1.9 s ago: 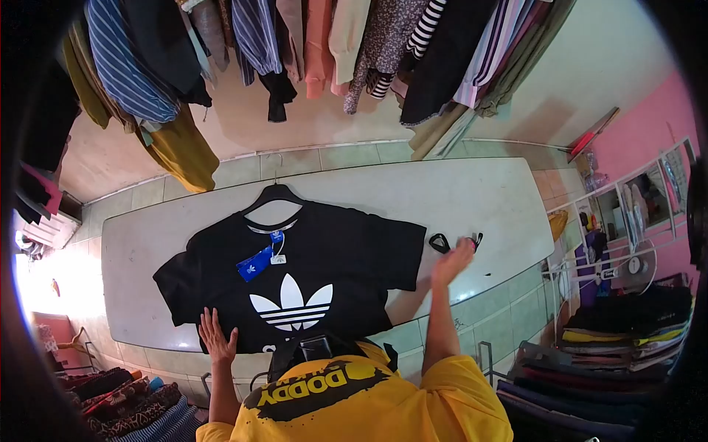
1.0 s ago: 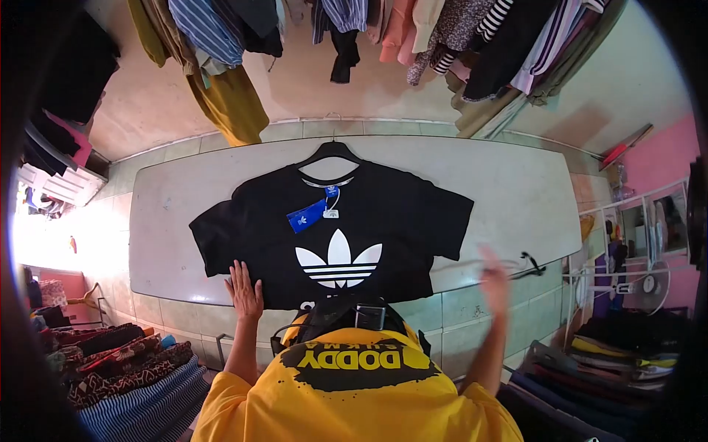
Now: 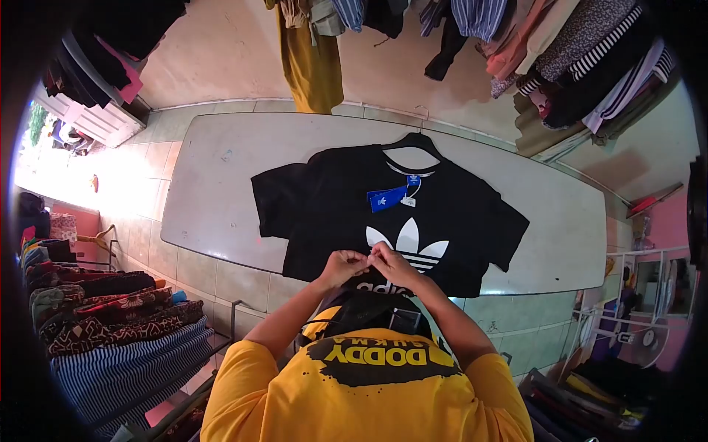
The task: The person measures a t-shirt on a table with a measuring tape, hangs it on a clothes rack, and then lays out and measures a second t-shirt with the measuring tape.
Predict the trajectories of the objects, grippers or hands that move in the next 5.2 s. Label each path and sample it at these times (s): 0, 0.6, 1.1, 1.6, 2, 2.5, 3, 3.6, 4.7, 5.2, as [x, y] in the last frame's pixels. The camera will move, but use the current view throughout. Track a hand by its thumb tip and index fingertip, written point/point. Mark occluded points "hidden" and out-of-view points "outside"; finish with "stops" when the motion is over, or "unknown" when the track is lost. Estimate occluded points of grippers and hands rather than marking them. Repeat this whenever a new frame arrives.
retractable measuring tape with black strap: [375, 257] [425, 267] [501, 269] [499, 271] [506, 264] [514, 241] [415, 200] [443, 195] [501, 192] [518, 218]
left hand: [368, 261]/[370, 261] [289, 238]/[286, 240] [289, 237]/[285, 241] [287, 234]/[284, 243] [278, 233]/[282, 239] [291, 200]/[273, 183] [402, 210]/[403, 209] [311, 164]/[306, 167] stops
right hand: [371, 257]/[375, 254] [420, 268]/[421, 264] [493, 270]/[494, 269] [491, 272]/[497, 270] [492, 265]/[505, 257] [505, 234]/[516, 228] [412, 207]/[416, 192] [436, 195]/[440, 194] [494, 195]/[494, 196] [506, 215]/[525, 199]

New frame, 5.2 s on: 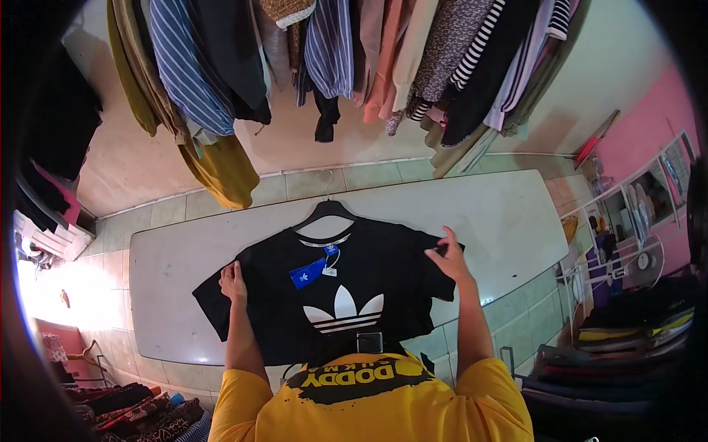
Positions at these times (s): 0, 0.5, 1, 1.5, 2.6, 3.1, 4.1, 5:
retractable measuring tape with black strap: [440, 251] [551, 323] [401, 270] [417, 226] [510, 275] [434, 280] [442, 302] [452, 265]
left hand: [237, 262]/[236, 263] [240, 259]/[234, 260] [393, 272]/[396, 270] [356, 219]/[343, 211] [414, 244]/[419, 229] [427, 279]/[426, 278] [405, 225]/[401, 225] [439, 262]/[442, 259]
right hand: [427, 252]/[444, 228] [555, 310]/[558, 308] [398, 270]/[404, 260] [414, 225]/[414, 224] [510, 265]/[508, 266] [436, 276]/[440, 273] [446, 306]/[441, 298] [446, 266]/[456, 246]

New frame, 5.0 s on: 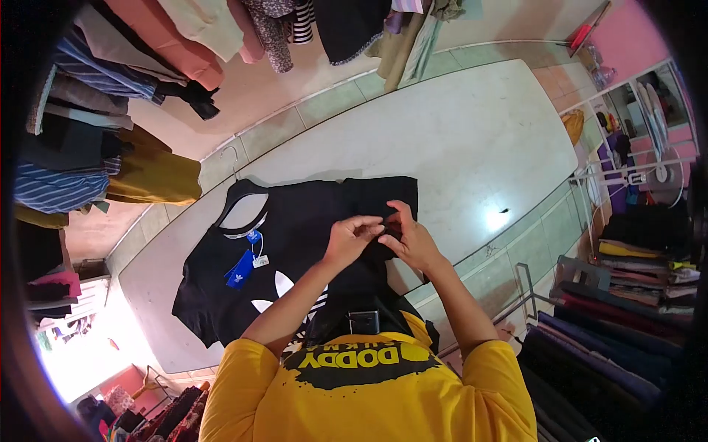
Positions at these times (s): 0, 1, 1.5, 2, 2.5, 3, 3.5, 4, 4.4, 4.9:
black Adidas t-shirt on hanger: [299, 254] [299, 254] [299, 254] [299, 254] [299, 254] [299, 254] [299, 254] [299, 254] [287, 265] [305, 249]
retractable measuring tape with black strap: [392, 230] [430, 179] [437, 186] [427, 229] [419, 254] [417, 264] [421, 272] [432, 291] [397, 314] [384, 165]
left hand: [375, 227]/[380, 220] [330, 183]/[311, 175] [342, 184]/[331, 176] [417, 218]/[416, 217] [411, 175]/[409, 172] [411, 172]/[407, 169] [398, 179]/[401, 174] [193, 260]/[182, 254] [213, 250]/[209, 237] [218, 307]/[215, 295]
right hand: [378, 239]/[393, 203] [424, 180]/[428, 177] [422, 183]/[435, 165] [430, 229]/[432, 220] [417, 257]/[420, 242] [409, 278]/[417, 259] [409, 275]/[429, 253] [424, 291]/[430, 280] [383, 306]/[385, 303] [364, 170]/[378, 157]

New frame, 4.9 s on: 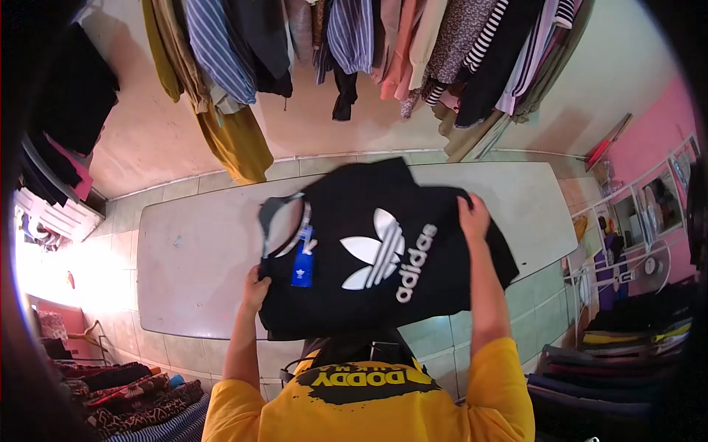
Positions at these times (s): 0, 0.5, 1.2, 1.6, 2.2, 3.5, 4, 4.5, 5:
black Adidas t-shirt on hanger: [382, 252] [334, 254] [331, 252] [331, 255] [328, 249] stops
retractable measuring tape with black strap: [465, 203] [434, 221] hidden hidden hidden [385, 277] [382, 276] [381, 274] [387, 274]
left hand: [270, 279]/[269, 267] [215, 297]/[213, 300] [213, 306]/[205, 289] [214, 307]/[210, 292] [237, 309]/[218, 296] [208, 296]/[208, 298] [206, 294]/[206, 297] [235, 294]/[227, 287] [339, 298]/[337, 290]
right hand: [460, 198]/[468, 194] [404, 265]/[413, 246] [457, 223]/[460, 227] [432, 213]/[439, 211] [440, 276]/[451, 258] [374, 281]/[378, 277] [374, 280]/[379, 278] [374, 280]/[378, 278] [387, 277]/[389, 276]

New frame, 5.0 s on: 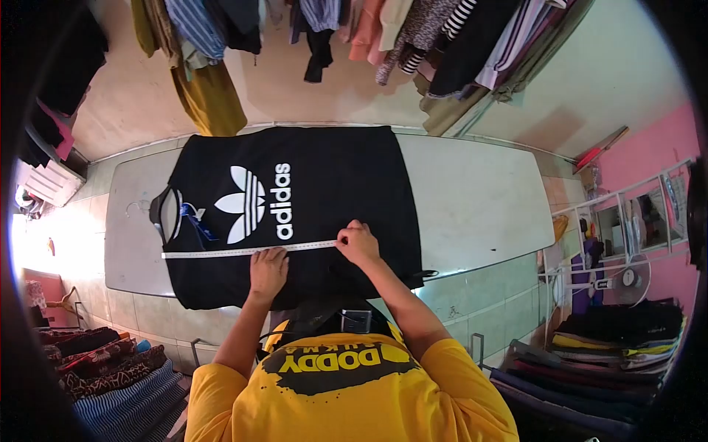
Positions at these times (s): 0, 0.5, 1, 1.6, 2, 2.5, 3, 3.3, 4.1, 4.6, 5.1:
black Adidas t-shirt on hanger: [290, 215] [290, 215] [290, 215] [290, 215] [290, 215] [290, 215] [285, 210] [279, 214] [213, 201] [111, 213] [88, 184]
retractable measuring tape with black strap: [342, 242] [419, 239] [414, 239] [407, 231] [389, 247] [463, 204] [482, 195] stops
left hand: [287, 261]/[285, 253] [284, 256]/[285, 251] [285, 256]/[285, 251] [285, 264]/[271, 245] [285, 263]/[268, 246] [225, 272]/[206, 266] [179, 273]/[180, 269] [168, 269]/[166, 263] [121, 224]/[116, 219] [57, 189]/[57, 181] [43, 157]/[44, 148]
right hand: [339, 244]/[342, 242] [425, 238]/[429, 236] [424, 237]/[429, 235] [414, 239]/[430, 215] [404, 259]/[410, 241] [471, 205]/[474, 207] [390, 240]/[412, 225] [353, 232]/[363, 212] [259, 206]/[264, 201] [136, 148]/[133, 134] [57, 151]/[61, 144]

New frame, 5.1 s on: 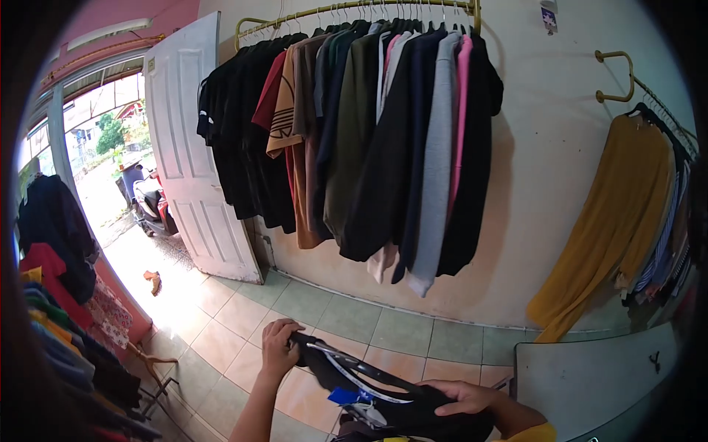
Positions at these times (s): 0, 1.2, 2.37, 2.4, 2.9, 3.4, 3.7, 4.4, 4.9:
black Adidas t-shirt on hanger: [387, 403] [267, 244] [257, 125] [261, 125] [272, 124] [233, 128] stops
black t-shirt with white piping on hanger: [271, 166] [271, 166] [271, 166] [271, 166] [271, 166] [300, 128] [317, 127] [330, 217] [299, 167]
left hand: [293, 341]/[299, 329] [269, 157]/[262, 145] [267, 164]/[265, 154] [267, 164]/[265, 155] [271, 175]/[271, 168] [265, 195]/[264, 187] [256, 204]/[253, 197] [263, 226]/[261, 215] [259, 230]/[254, 218]
right hand: [432, 413]/[411, 387] [238, 230]/[252, 222] [272, 63]/[274, 64] [278, 58]/[279, 59] [292, 56]/[301, 55] [260, 77]/[266, 76] [267, 69]/[276, 65] [254, 157]/[263, 153] [254, 125]/[261, 123]

